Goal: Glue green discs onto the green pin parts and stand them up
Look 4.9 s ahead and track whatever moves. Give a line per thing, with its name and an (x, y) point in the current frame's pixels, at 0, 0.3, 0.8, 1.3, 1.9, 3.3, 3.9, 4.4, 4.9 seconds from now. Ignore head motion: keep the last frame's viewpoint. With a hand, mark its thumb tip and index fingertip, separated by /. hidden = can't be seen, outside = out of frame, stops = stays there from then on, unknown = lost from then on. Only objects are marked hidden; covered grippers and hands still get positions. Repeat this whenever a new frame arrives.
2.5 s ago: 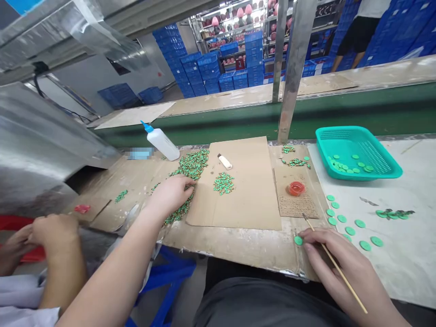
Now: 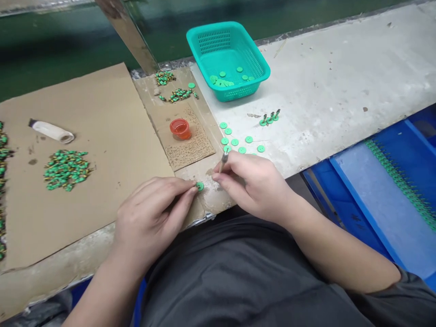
wooden glue applicator stick: (223, 161) (222, 153) (227, 156) (220, 163) (215, 165) (224, 186) (231, 167) (230, 163) (227, 167)
right hand: (213, 174)/(216, 181) (213, 175)/(214, 178) (202, 176)/(211, 184) (195, 179)/(199, 180) (189, 183)/(190, 183) (189, 196)/(201, 203) (196, 183)/(200, 188) (204, 183)/(203, 190) (199, 186)/(200, 192)

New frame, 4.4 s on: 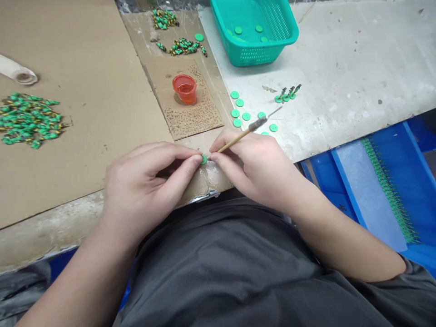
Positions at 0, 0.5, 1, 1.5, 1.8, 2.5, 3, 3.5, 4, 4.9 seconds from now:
wooden glue applicator stick: (244, 134) (239, 140) (217, 140) (240, 136) (245, 129) (225, 142) (245, 126) (268, 148) (268, 156) (330, 157)
green disc: (204, 159) (204, 157) (203, 158) (203, 159) (206, 159) (203, 159) (206, 160) (200, 168) (200, 177) (274, 96)
green and gold pin part: hidden hidden hidden (199, 160) (203, 159) (201, 159) (202, 160) (194, 159) (190, 158) (278, 86)
left hand: (195, 156)/(200, 161) (196, 157)/(201, 162) (196, 159)/(201, 164) (195, 164)/(197, 158) (198, 164)/(201, 164) (199, 162)/(201, 169) (192, 163)/(200, 165) (192, 151)/(194, 159) (193, 148)/(196, 168) (276, 85)/(265, 95)
right hand: (213, 154)/(209, 162) (206, 156)/(205, 165) (202, 155)/(193, 162) (212, 155)/(215, 167) (212, 152)/(214, 163) (204, 158)/(207, 170) (211, 150)/(213, 160) (232, 155)/(229, 165) (232, 162)/(227, 166) (311, 165)/(305, 177)

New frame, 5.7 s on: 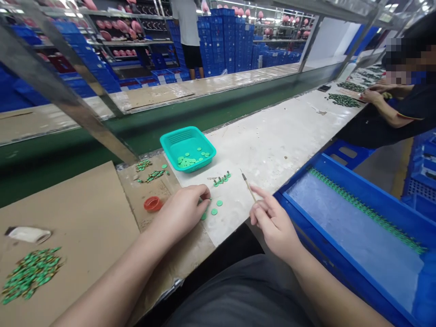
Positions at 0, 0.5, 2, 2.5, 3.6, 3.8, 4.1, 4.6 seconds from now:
wooden glue applicator stick: (252, 194) (222, 216) (144, 186) (143, 186) (166, 247) (166, 246) (164, 247) (138, 184)
green disc: hidden (160, 260) (170, 256) (170, 255) (168, 252) stops
left hand: (205, 203)/(205, 205) (148, 267)/(158, 263) (159, 286)/(170, 273) (159, 287)/(171, 270) (157, 289)/(172, 270) (157, 290)/(170, 270) (158, 289)/(172, 268) (154, 286)/(170, 268)
right hand: (252, 204)/(244, 193) (216, 216)/(202, 220) (128, 200)/(143, 208) (126, 202)/(140, 209) (148, 254)/(155, 265) (149, 253)/(155, 265) (150, 252)/(153, 263) (124, 199)/(142, 204)

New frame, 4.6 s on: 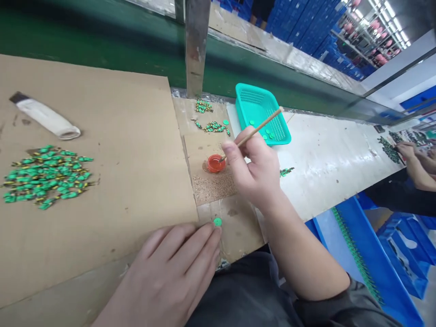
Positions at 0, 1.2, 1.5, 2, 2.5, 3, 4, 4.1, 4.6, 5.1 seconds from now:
wooden glue applicator stick: (251, 134) (273, 157) (273, 222) (270, 222) (267, 220) (285, 210) (251, 248) (252, 249) (259, 258) (261, 253)
green disc: (217, 222) (217, 221) (219, 220) (219, 219) (219, 219) (219, 221) (218, 230) (218, 230) (219, 238) (217, 235)
left hand: (208, 256)/(221, 241) (210, 256)/(220, 243) (213, 255)/(221, 238) (215, 256)/(223, 239) (216, 254)/(222, 237) (216, 254)/(224, 235) (213, 262)/(215, 249) (214, 266)/(218, 249) outside outside
right hand: (224, 143)/(236, 161) (236, 166)/(242, 183) (236, 221)/(244, 238) (230, 224)/(238, 239) (229, 222)/(237, 238) (252, 212)/(252, 221) (226, 237)/(220, 242) (225, 240)/(220, 244) (228, 250)/(227, 250) (233, 242)/(229, 248)

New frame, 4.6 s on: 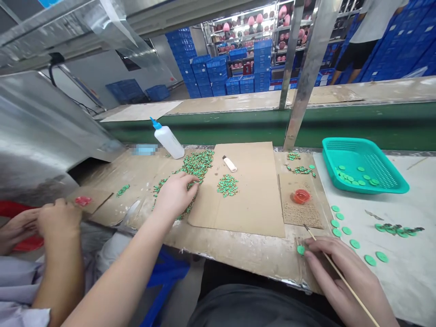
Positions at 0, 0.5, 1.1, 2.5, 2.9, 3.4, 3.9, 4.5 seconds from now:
wooden glue applicator stick: (342, 276) (346, 276) (353, 279) (362, 235) (352, 233) (354, 242) (365, 250) (351, 247)
green and gold pin part: hidden (203, 179) (285, 231) (307, 237) (307, 238) (308, 243) stops
left hand: (199, 184)/(197, 184) (210, 177)/(203, 180) (291, 229)/(276, 228) (303, 237)/(303, 239) (302, 238)/(303, 239) (305, 243)/(307, 245) (309, 242)/(308, 243) (308, 242)/(310, 247)
right hand: (309, 253)/(308, 253) (314, 252)/(311, 254) (313, 249)/(311, 248) (353, 242)/(356, 232) (346, 240)/(333, 239) (339, 242)/(335, 247) (322, 248)/(327, 258) (315, 247)/(316, 253)

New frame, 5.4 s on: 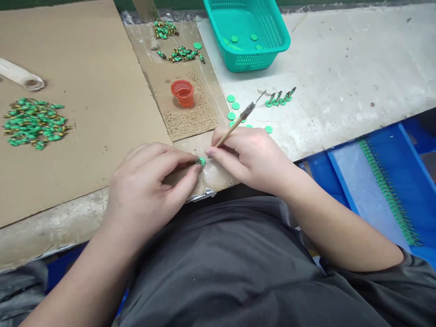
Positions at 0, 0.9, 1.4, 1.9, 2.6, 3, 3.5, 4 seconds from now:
wooden glue applicator stick: (238, 122) (225, 119) (197, 123) (273, 141) (259, 153) (279, 163) (328, 137) (315, 98)
green disc: (202, 161) (203, 164) (202, 163) (202, 161) (191, 189) (232, 123) (258, 102) (253, 105)
green and gold pin part: (198, 161) (199, 163) (198, 161) (197, 158) (172, 173) (236, 104) (268, 90) (261, 94)
left hand: (194, 166)/(197, 165) (193, 163)/(195, 165) (193, 164)/(193, 168) (192, 162)/(197, 159) (176, 151)/(180, 172) (237, 97)/(226, 116) (268, 85)/(260, 97) (257, 101)/(252, 106)
right hand: (203, 152)/(212, 163) (194, 154)/(206, 166) (188, 156)/(194, 168) (225, 154)/(226, 168) (224, 159)/(223, 173) (243, 167)/(240, 176) (305, 133)/(296, 147) (291, 96)/(285, 105)

